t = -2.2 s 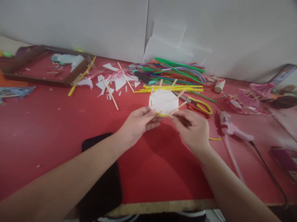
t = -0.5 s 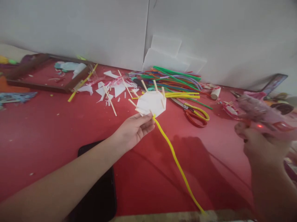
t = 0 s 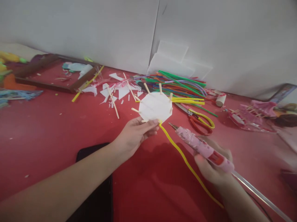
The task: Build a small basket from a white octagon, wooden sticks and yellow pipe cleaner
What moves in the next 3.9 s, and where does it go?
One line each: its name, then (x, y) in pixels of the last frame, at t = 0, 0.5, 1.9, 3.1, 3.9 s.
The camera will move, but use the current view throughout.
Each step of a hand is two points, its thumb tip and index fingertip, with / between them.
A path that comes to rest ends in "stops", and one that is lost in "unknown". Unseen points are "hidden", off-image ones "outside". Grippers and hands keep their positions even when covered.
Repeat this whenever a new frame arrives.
yellow pipe cleaner: (188, 165) (190, 169) (189, 171) (189, 172) (191, 175)
pink hot glue gun: (242, 139) (201, 149) (205, 147) (207, 144) (215, 125)

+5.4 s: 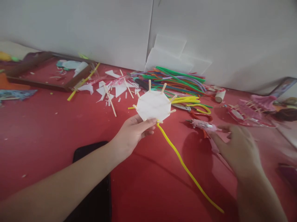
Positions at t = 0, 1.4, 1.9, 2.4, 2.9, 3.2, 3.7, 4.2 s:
white octagon base with wooden sticks: (154, 107) (165, 118) (166, 119) (166, 119) (166, 116) (166, 114) stops
yellow pipe cleaner: (187, 170) (176, 135) (176, 136) (176, 136) (173, 135) (182, 136) stops
pink hot glue gun: (207, 128) (214, 127) stops
left hand: (159, 120)/(157, 120) (166, 134)/(164, 129) (165, 134)/(164, 131) (167, 135)/(165, 131) (169, 132)/(169, 124) (172, 135)/(170, 124) (167, 135)/(168, 123) (166, 140)/(168, 126)
right hand: (209, 130)/(214, 130) (180, 135)/(181, 136) (179, 135)/(182, 136) (179, 135)/(182, 135) (175, 136)/(186, 140) (175, 136)/(189, 140) (176, 136)/(192, 141) (176, 136)/(191, 141)

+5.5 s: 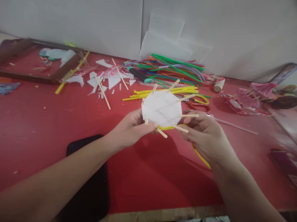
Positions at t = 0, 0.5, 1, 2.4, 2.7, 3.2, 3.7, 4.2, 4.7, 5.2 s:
white octagon base with wooden sticks: (161, 109) (165, 102) (165, 102) (165, 101) (166, 101) (166, 101) (164, 102) (162, 104) (161, 104) (159, 105)
yellow pipe cleaner: (194, 147) (185, 153) (178, 156) stops
left hand: (160, 123)/(164, 117) (161, 123)/(164, 115) (165, 123)/(165, 112) (162, 120)/(165, 112) (161, 118)/(165, 110) (163, 118)/(166, 112) (164, 124)/(163, 113) (164, 124)/(162, 117) stops
right hand: (175, 127)/(185, 124) (173, 123)/(184, 123) (169, 126)/(180, 128) (170, 123)/(181, 124) (171, 123)/(181, 124) (170, 122)/(181, 124) (169, 123)/(180, 125) (167, 124)/(178, 126) (166, 124)/(175, 126) (165, 124)/(174, 125)

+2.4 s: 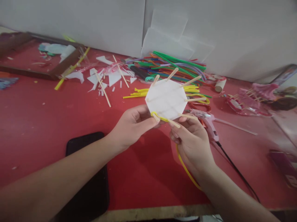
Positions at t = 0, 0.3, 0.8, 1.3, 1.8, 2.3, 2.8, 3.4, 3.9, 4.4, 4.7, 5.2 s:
white octagon base with wooden sticks: (166, 99) (167, 99) (167, 99) (165, 100) (163, 102) (162, 102) (160, 103) (151, 96) (151, 94) (152, 98) (152, 97) (157, 99)
yellow pipe cleaner: (179, 155) (179, 154) (179, 154) (179, 155) (179, 157) (179, 157) (179, 156) (189, 148) (194, 163) (156, 124) (163, 125) (173, 153)
left hand: (163, 118)/(166, 110) (162, 116)/(166, 108) (164, 117)/(167, 110) (164, 122)/(164, 111) (164, 122)/(162, 115) (163, 123)/(161, 115) (164, 123)/(162, 114) (158, 115)/(155, 106) (153, 118)/(152, 104) (157, 118)/(157, 109) (159, 117)/(156, 109) (163, 124)/(158, 113)
right hand: (171, 121)/(181, 123) (171, 121)/(182, 122) (171, 120)/(182, 122) (169, 122)/(180, 123) (168, 122)/(178, 124) (167, 122)/(176, 125) (165, 122)/(175, 123) (175, 124)/(177, 127) (173, 131)/(170, 124) (165, 132)/(158, 132) (163, 125)/(163, 128) (163, 122)/(168, 129)

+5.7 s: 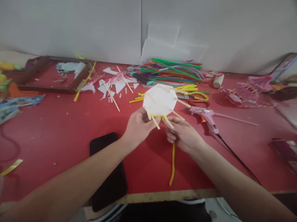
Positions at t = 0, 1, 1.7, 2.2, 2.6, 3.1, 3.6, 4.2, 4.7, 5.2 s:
white octagon base with wooden sticks: (160, 101) (160, 103) (158, 105) (161, 103) (164, 105) (164, 104) (163, 105) stops
yellow pipe cleaner: (174, 145) (178, 143) (183, 124) (182, 126) (180, 127) (181, 126) (180, 127) stops
right hand: (164, 121)/(166, 123) (163, 119)/(172, 125) (170, 119)/(166, 118) (171, 120)/(167, 119) (170, 121)/(166, 121) (170, 120)/(167, 121) (169, 122)/(165, 122) stops

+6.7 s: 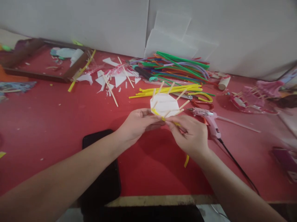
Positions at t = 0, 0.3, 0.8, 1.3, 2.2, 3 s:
yellow pipe cleaner: (179, 125) (185, 122) (183, 123) (183, 123) (182, 124) (181, 125)
left hand: (164, 117)/(161, 115) (163, 116)/(163, 112) (163, 118)/(161, 113) (167, 118)/(164, 111) (168, 120)/(166, 114) (170, 121)/(169, 116)
right hand: (170, 123)/(166, 123) (174, 119)/(174, 120) (173, 120)/(171, 117) (175, 120)/(172, 115) (173, 122)/(170, 118) (173, 124)/(170, 119)

